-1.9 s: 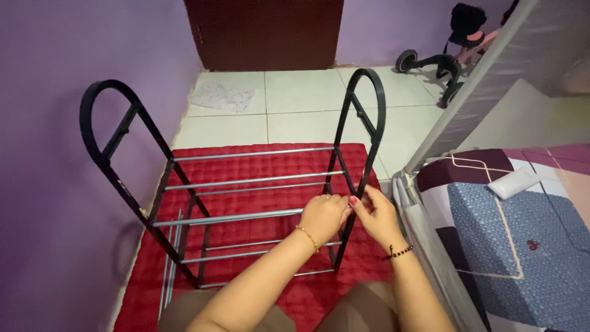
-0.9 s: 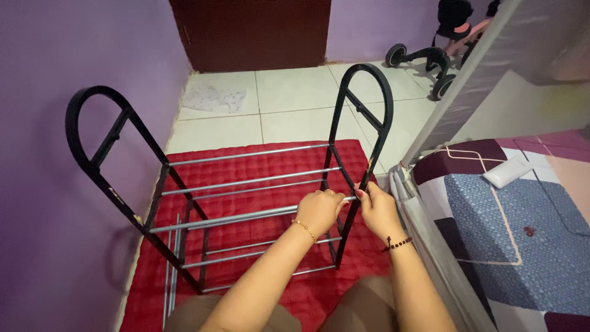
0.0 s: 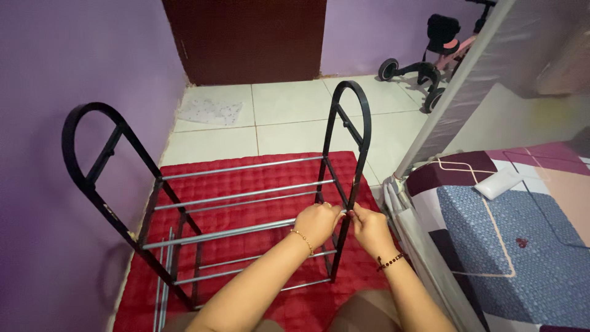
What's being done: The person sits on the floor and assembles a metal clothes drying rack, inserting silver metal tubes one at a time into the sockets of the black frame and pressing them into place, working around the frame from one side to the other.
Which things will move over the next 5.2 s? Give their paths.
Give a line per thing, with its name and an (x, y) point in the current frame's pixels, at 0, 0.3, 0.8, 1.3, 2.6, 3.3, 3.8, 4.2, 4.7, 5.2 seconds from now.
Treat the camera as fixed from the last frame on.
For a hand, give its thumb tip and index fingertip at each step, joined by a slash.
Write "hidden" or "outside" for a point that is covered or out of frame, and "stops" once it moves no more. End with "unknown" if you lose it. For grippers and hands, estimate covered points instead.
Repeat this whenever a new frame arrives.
silver metal tube: (247, 230) (249, 229) (252, 225) (252, 241) stops
silver metal tube: hidden hidden hidden hidden (172, 309) (106, 286) (201, 239) (247, 226) (262, 181) (276, 159)
black metal rack frame: (242, 214) (243, 213) (254, 219) stops
left hand: (343, 215)/(335, 215) (342, 213)/(336, 213) (344, 216)/(340, 209) (185, 301)/(183, 281) (166, 328)/(169, 327) outside (151, 326)/(146, 303) (91, 212)/(65, 189) (115, 199)/(103, 170) (90, 154)/(72, 135)
right hand: (352, 214)/(350, 201) (353, 213)/(349, 199) (357, 211)/(363, 195) (181, 323)/(196, 317) (166, 306)/(165, 304) (85, 311)/(88, 277) (194, 221)/(172, 204) (128, 231)/(122, 216) (139, 202)/(133, 193) (161, 174)/(155, 165)

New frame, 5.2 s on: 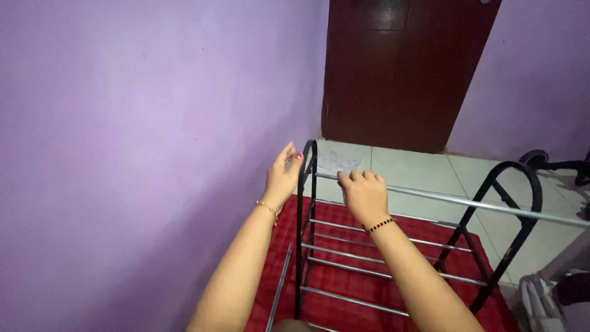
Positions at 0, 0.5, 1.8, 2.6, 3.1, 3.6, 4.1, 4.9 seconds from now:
silver metal tube: (442, 197) (434, 181) (409, 164) (410, 164) (410, 165) (418, 167) (420, 168) (394, 168)
black metal rack frame: (395, 252) (397, 245) (392, 233) (393, 229) (392, 227) (404, 242) (404, 242) (393, 238)
left hand: (298, 160)/(289, 147) (314, 165)/(316, 162) (310, 168)/(314, 166) (306, 167)/(310, 159) (313, 167)/(312, 171) (303, 149)/(314, 161) (418, 166)/(421, 136) (488, 176)/(489, 175)
right hand: (344, 185)/(342, 177) (350, 169)/(344, 161) (337, 163)/(339, 162) (331, 166)/(336, 160) (337, 160)/(337, 163) (341, 160)/(343, 153) (477, 153)/(478, 150) (495, 184)/(493, 182)

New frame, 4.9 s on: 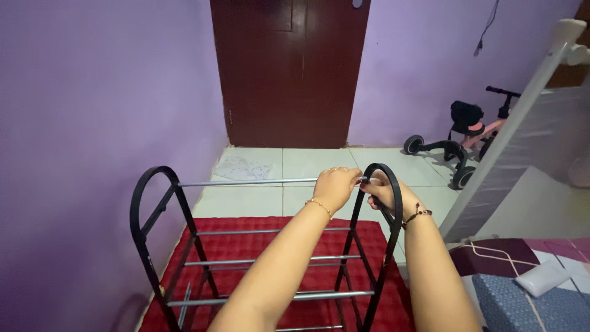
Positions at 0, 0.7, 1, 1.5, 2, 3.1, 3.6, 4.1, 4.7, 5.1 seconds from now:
left hand: (357, 178)/(358, 176) (353, 178)/(355, 179) (353, 178)/(355, 179) (354, 181)/(349, 182) (351, 180)/(350, 183) (355, 182)/(351, 184) (357, 184)/(348, 183) (347, 186)/(348, 181) (343, 188)/(350, 173) (248, 282)/(251, 263)
right hand: (362, 185)/(362, 182) (366, 186)/(362, 184) (365, 185)/(361, 182) (363, 186)/(358, 184) (363, 184)/(359, 188) (364, 186)/(358, 188) (364, 185)/(359, 187) (363, 185)/(358, 187) (367, 182)/(372, 179) (338, 214)/(344, 219)

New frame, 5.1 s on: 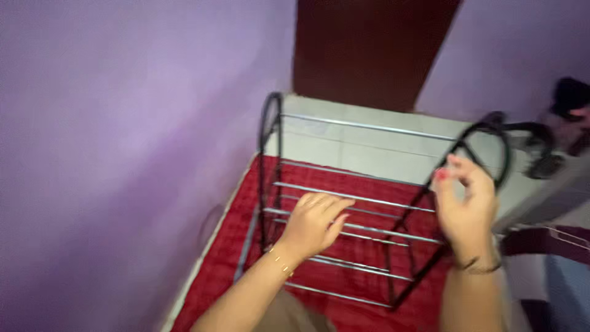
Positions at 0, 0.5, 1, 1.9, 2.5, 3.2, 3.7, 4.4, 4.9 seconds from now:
silver metal tube: hidden (244, 264) (254, 264) (223, 222) (319, 168) (401, 170) (398, 161) (388, 142) (389, 142)
left hand: (342, 215)/(349, 199) (228, 262)/(229, 255) (251, 272)/(249, 277) (212, 273)/(210, 266) (265, 222)/(260, 203) (281, 149)/(271, 128) (270, 153)/(273, 137) (268, 159)/(271, 141) (267, 157)/(269, 137)
right hand: (442, 172)/(447, 178) (221, 252)/(222, 243) (247, 257)/(247, 249) (220, 230)/(232, 213) (313, 164)/(305, 149) (324, 150)/(326, 146) (318, 149)/(319, 144) (314, 144)/(317, 138) (314, 138)/(315, 145)

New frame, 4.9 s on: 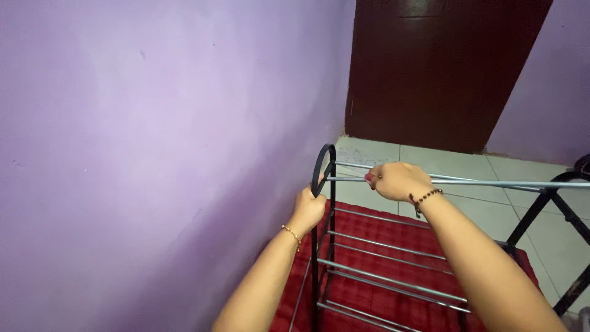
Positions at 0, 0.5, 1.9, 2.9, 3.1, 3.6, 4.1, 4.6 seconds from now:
silver metal tube: (456, 182) (445, 194) (451, 196) (448, 200) (449, 199) (447, 194) (448, 200) (447, 201)
right hand: (370, 177)/(371, 183) (358, 189)/(361, 178) (359, 184)/(361, 182) (359, 180)/(361, 192) (348, 186)/(349, 178) (349, 178)/(351, 185) (343, 187)/(348, 181) (343, 178)/(350, 191)

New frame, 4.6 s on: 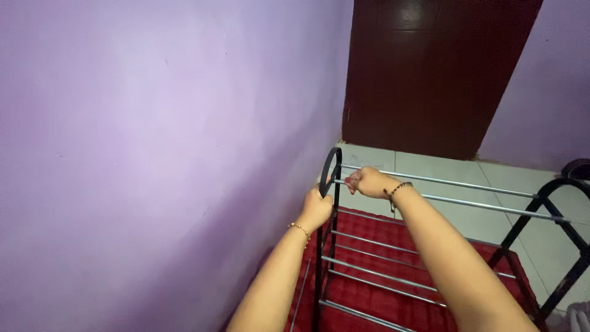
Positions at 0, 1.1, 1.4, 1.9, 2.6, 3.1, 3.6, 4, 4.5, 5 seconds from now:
silver metal tube: (446, 200) (448, 198) (444, 194) (453, 195) (453, 195) (447, 191) (445, 193) (438, 194) stops
black metal rack frame: (426, 261) (427, 260) (423, 258) (431, 262) (431, 262) (427, 254) (427, 254) (425, 253) (424, 246) (428, 244)
left hand: (326, 197)/(329, 179) (327, 194)/(329, 179) (325, 193)/(328, 176) (342, 186)/(294, 148) (547, 216)/(557, 190) (541, 210)/(541, 206) (538, 213)/(531, 210) (534, 216)/(516, 216) (536, 216)/(518, 216) (533, 216)/(521, 214)
right hand: (346, 180)/(353, 192) (343, 180)/(343, 186) (342, 183)/(346, 182) (364, 178)/(368, 158) outside (555, 216)/(539, 212) (562, 213)/(550, 208) (559, 218)/(546, 211) (560, 216)/(548, 211) (557, 214)/(543, 211)

